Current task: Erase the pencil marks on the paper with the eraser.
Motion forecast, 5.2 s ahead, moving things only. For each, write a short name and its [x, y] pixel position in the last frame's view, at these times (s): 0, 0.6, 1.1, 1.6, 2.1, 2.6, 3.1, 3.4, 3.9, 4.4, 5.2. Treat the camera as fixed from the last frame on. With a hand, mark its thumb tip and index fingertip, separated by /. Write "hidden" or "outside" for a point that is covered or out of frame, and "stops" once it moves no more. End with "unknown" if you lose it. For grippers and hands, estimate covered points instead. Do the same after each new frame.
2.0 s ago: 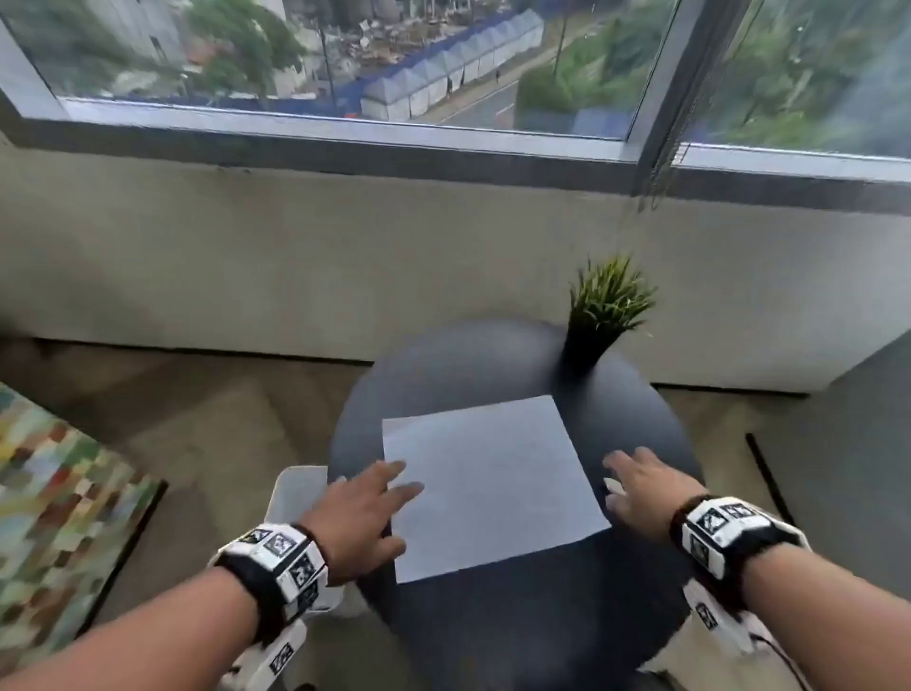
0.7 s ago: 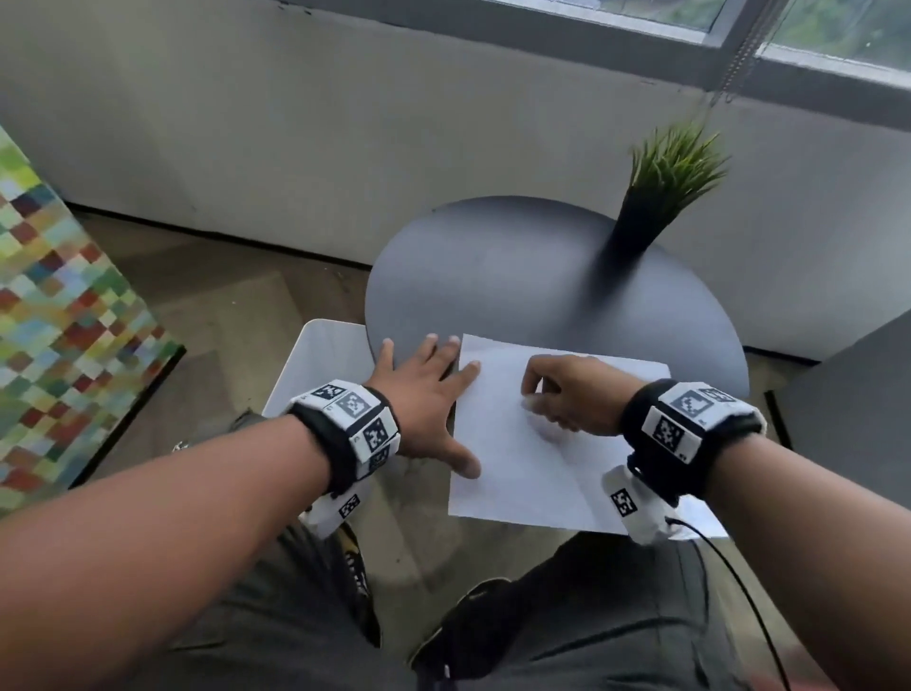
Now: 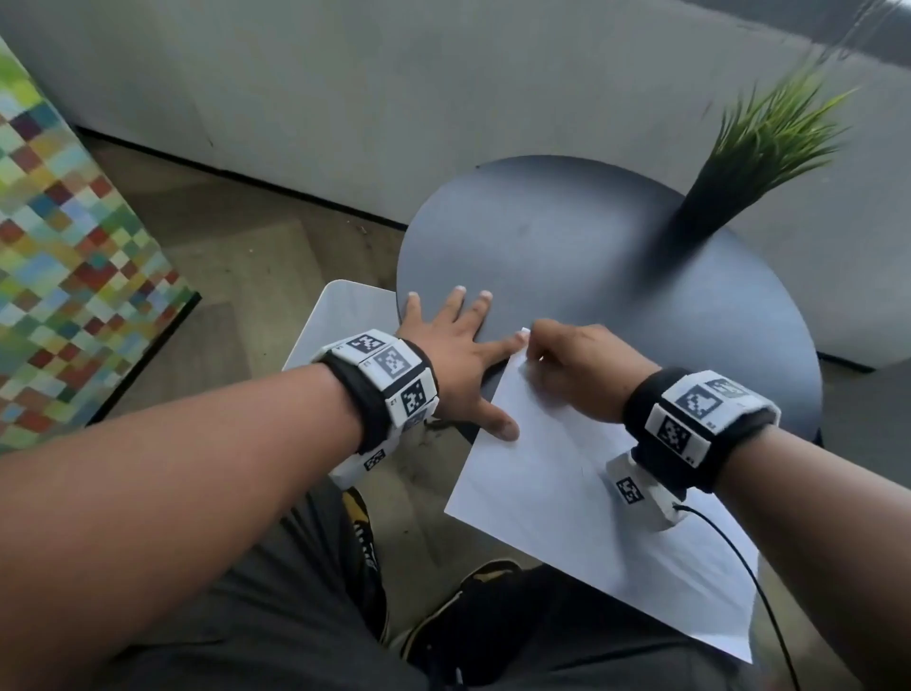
white sheet of paper: [609, 487] [611, 487] [616, 469] [619, 464] [619, 465] [620, 467] [620, 466] [619, 465] [622, 454] [625, 449] [627, 445]
small white eraser: [551, 381] [529, 361] [521, 386] [543, 355] [520, 409] hidden hidden hidden [564, 380] [532, 427] hidden
left hand: [524, 430]/[528, 327] [521, 447]/[527, 324] [526, 439]/[533, 315] [517, 443]/[543, 328] [513, 447]/[540, 328] [509, 450]/[542, 325] [509, 453]/[541, 326] [506, 453]/[539, 325] [510, 452]/[540, 325] [510, 463]/[550, 340] [509, 461]/[559, 344]
right hand: [534, 366]/[537, 362] [538, 356]/[544, 355] [528, 382]/[531, 381] [554, 355]/[554, 353] [534, 404]/[534, 401] [556, 355]/[560, 353] [554, 413]/[546, 411] [545, 403]/[539, 403] [574, 378]/[579, 377] [547, 422]/[547, 419] [576, 370]/[581, 365]

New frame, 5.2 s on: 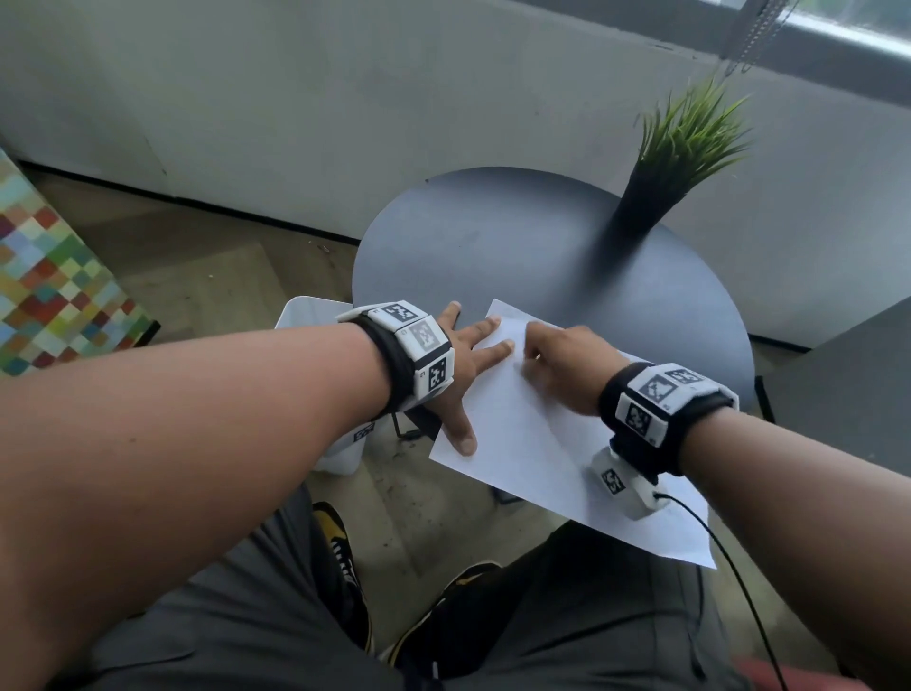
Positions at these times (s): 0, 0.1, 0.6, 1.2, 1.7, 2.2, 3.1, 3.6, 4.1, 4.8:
white sheet of paper: [581, 427] [581, 428] [581, 427] [582, 427] [580, 416] [582, 414] [584, 377] [580, 375] [587, 392] [590, 418]
small white eraser: hidden hidden hidden hidden [540, 382] [544, 370] [566, 368] [553, 383] [579, 379] hidden
left hand: [471, 452]/[511, 339] [470, 451]/[510, 339] [471, 452]/[512, 338] [471, 452]/[521, 346] [478, 449]/[525, 344] [501, 453]/[532, 346] [501, 445]/[517, 337] [496, 446]/[518, 335] [464, 432]/[517, 340] [522, 451]/[533, 346]
right hand: [529, 361]/[533, 356] [522, 367]/[528, 360] [515, 401]/[515, 397] [505, 439]/[506, 431] [546, 382]/[554, 376] [554, 365]/[555, 361] [571, 365]/[575, 365] [561, 381]/[563, 378] [586, 374]/[592, 373] [552, 382]/[550, 375]

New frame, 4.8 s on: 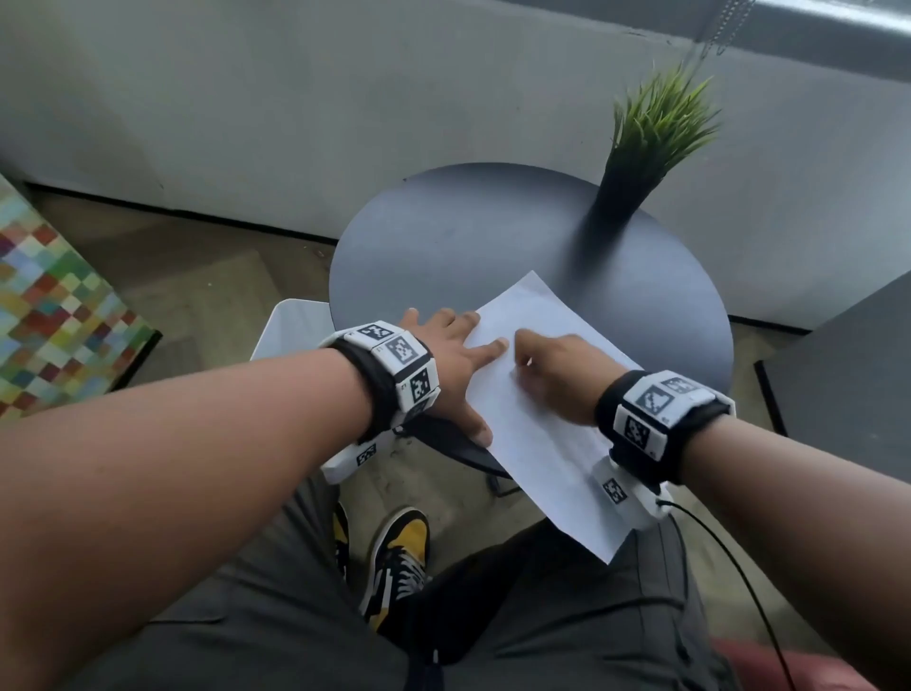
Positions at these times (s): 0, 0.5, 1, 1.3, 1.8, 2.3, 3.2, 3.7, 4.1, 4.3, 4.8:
white sheet of paper: [561, 405] [555, 409] [556, 410] [555, 409] [554, 409] [553, 410] [548, 412] [546, 417] [547, 416] [545, 417] [533, 432]
left hand: [493, 439]/[506, 336] [481, 438]/[509, 333] [480, 437]/[517, 334] [480, 438]/[525, 336] [480, 437]/[524, 336] [498, 450]/[519, 333] [493, 454]/[534, 343] [489, 454]/[534, 346] [489, 454]/[535, 346] [487, 456]/[533, 345] [524, 424]/[527, 334]
right hand: [523, 371]/[523, 364] [516, 371]/[514, 368] [509, 393]/[507, 385] [517, 386]/[514, 375] [533, 384]/[528, 382] [517, 424]/[516, 420] [548, 381]/[548, 374] [524, 435]/[527, 427] [546, 399]/[544, 393] [524, 420]/[523, 411] [553, 384]/[565, 384]

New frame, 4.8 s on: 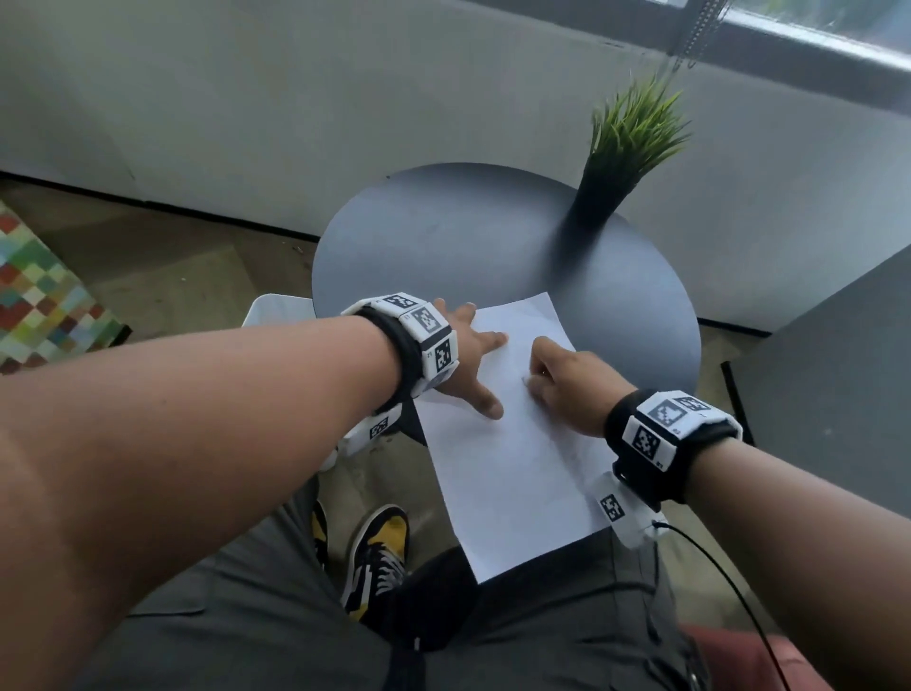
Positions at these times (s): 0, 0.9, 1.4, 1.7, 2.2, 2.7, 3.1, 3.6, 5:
white sheet of paper: [512, 425] [504, 460] [499, 450] [498, 449] [496, 449] [485, 435] [487, 440] stops
small white eraser: [527, 380] [523, 350] [527, 349] [530, 348] [534, 347] [530, 355] [526, 362] hidden hidden
left hand: [504, 416]/[507, 330] [479, 442]/[508, 324] [475, 435]/[494, 322] [475, 435]/[493, 326] [473, 434]/[490, 320] [494, 443]/[511, 335] [493, 440]/[514, 334] [492, 440]/[511, 330] [494, 443]/[520, 339]
right hand: [532, 378]/[543, 378] [530, 345]/[536, 344] [498, 344]/[500, 349] [488, 358]/[492, 361] [541, 344]/[548, 344] [520, 359]/[523, 352] [529, 356]/[538, 356] [516, 348]/[519, 350] [509, 387]/[513, 384]

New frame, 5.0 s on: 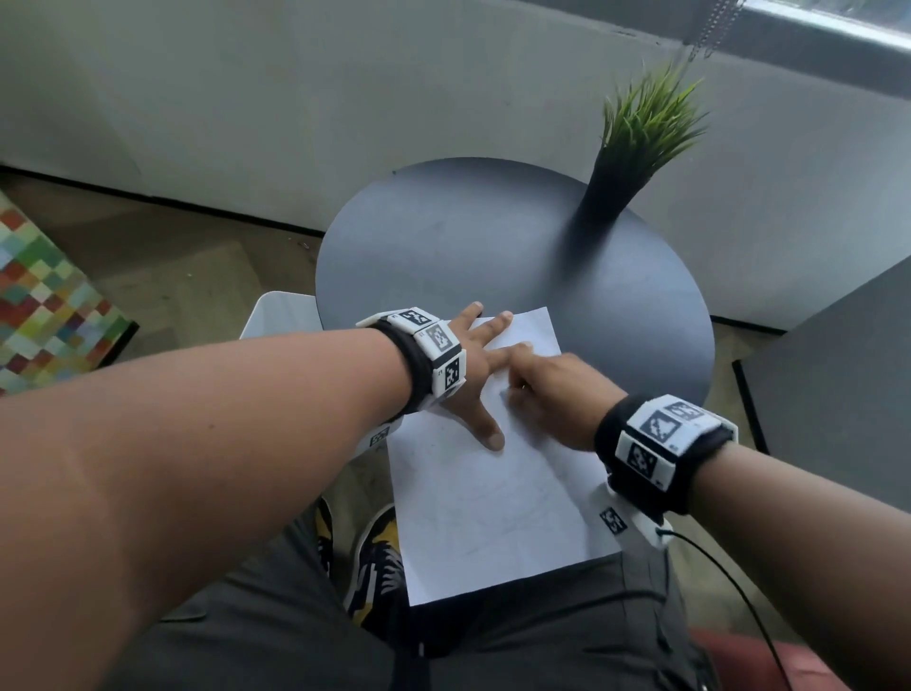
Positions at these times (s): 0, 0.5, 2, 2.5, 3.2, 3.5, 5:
white sheet of paper: [497, 445] [498, 443] [506, 431] [505, 430] [511, 427] [511, 399] [509, 408]
small white eraser: hidden [532, 386] hidden hidden [535, 396] [552, 363] [533, 391]
right hand: [516, 390]/[521, 386] [538, 380]/[543, 377] [520, 414]/[523, 412] [552, 373]/[559, 369] [540, 389]/[543, 386] [555, 358]/[563, 360] [539, 389]/[545, 382]

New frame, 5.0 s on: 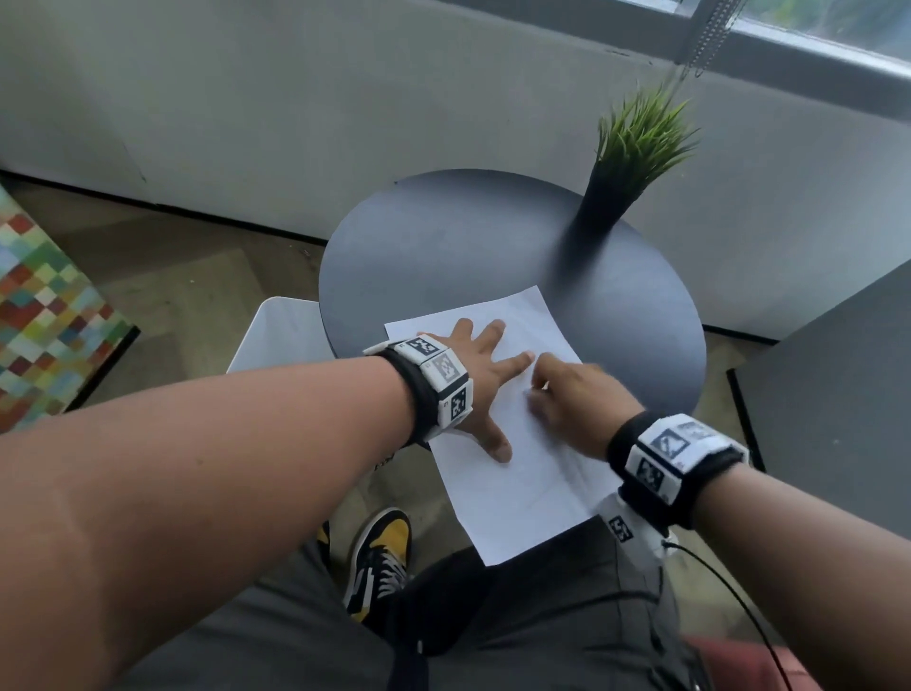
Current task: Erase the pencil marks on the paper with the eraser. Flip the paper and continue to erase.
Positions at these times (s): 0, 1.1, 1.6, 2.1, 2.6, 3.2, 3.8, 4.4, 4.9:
white sheet of paper: [507, 410] [491, 425] [491, 423] [490, 423] [489, 424] [488, 410] [486, 398] [500, 404] [509, 428]
small white eraser: [530, 395] [530, 404] [533, 395] [537, 387] [566, 375] [597, 363] [528, 283] [528, 283] [601, 319]
left hand: [512, 458]/[532, 351] [495, 463]/[521, 355] [514, 461]/[527, 352] [512, 464]/[526, 351] [512, 462]/[526, 352] [512, 410]/[514, 336] [453, 362]/[436, 320] [461, 340]/[431, 353] [462, 370]/[442, 373]
right hand: [536, 392]/[542, 386] [530, 398]/[537, 395] [524, 413]/[526, 410] [537, 382]/[544, 379] [526, 416]/[534, 414] [598, 360]/[602, 359] [562, 421]/[556, 388] [542, 319]/[539, 305] [524, 303]/[524, 297]

